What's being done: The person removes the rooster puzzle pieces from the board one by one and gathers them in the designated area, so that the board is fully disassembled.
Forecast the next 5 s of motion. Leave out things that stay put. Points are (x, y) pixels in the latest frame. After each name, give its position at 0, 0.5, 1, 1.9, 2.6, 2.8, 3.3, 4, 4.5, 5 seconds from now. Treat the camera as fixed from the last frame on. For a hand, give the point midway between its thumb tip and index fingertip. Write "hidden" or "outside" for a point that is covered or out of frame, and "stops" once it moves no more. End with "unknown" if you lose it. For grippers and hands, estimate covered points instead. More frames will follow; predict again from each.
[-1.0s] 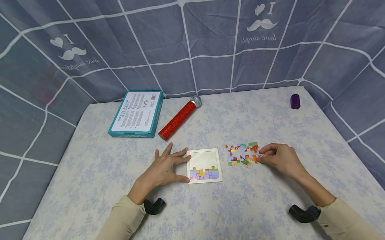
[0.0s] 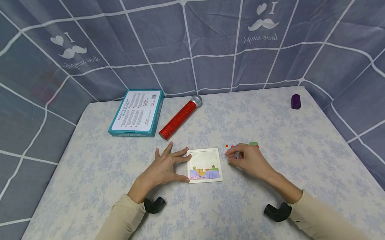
purple and pink puzzle piece: (194, 175) (194, 175) (194, 175) (197, 175) (230, 173) (234, 174) (235, 174) (235, 174) hidden hidden
right hand: (226, 159) (198, 172) (196, 174) (199, 173) (232, 171) (236, 171) (236, 171) (235, 170) (210, 171) (207, 174)

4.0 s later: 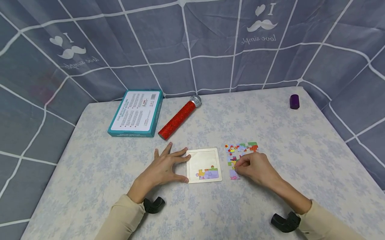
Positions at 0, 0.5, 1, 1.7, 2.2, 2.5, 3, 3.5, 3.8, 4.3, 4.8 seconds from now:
yellow and purple puzzle piece: (203, 174) (203, 174) (203, 174) (203, 174) (227, 172) (242, 172) (247, 174) stops
right hand: (234, 170) (209, 171) (206, 174) (206, 173) (230, 170) (245, 169) (250, 171) (250, 172) (249, 170) (223, 168) (212, 169)

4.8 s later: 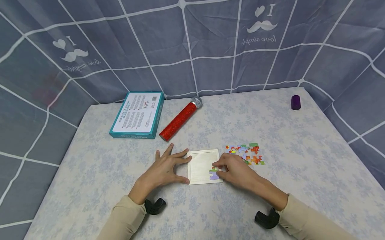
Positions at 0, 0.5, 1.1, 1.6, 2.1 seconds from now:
green and purple puzzle piece: (214, 175) (214, 174) (227, 175) (253, 173) (264, 174)
right hand: (213, 170) (213, 170) (226, 169) (251, 167) (262, 167)

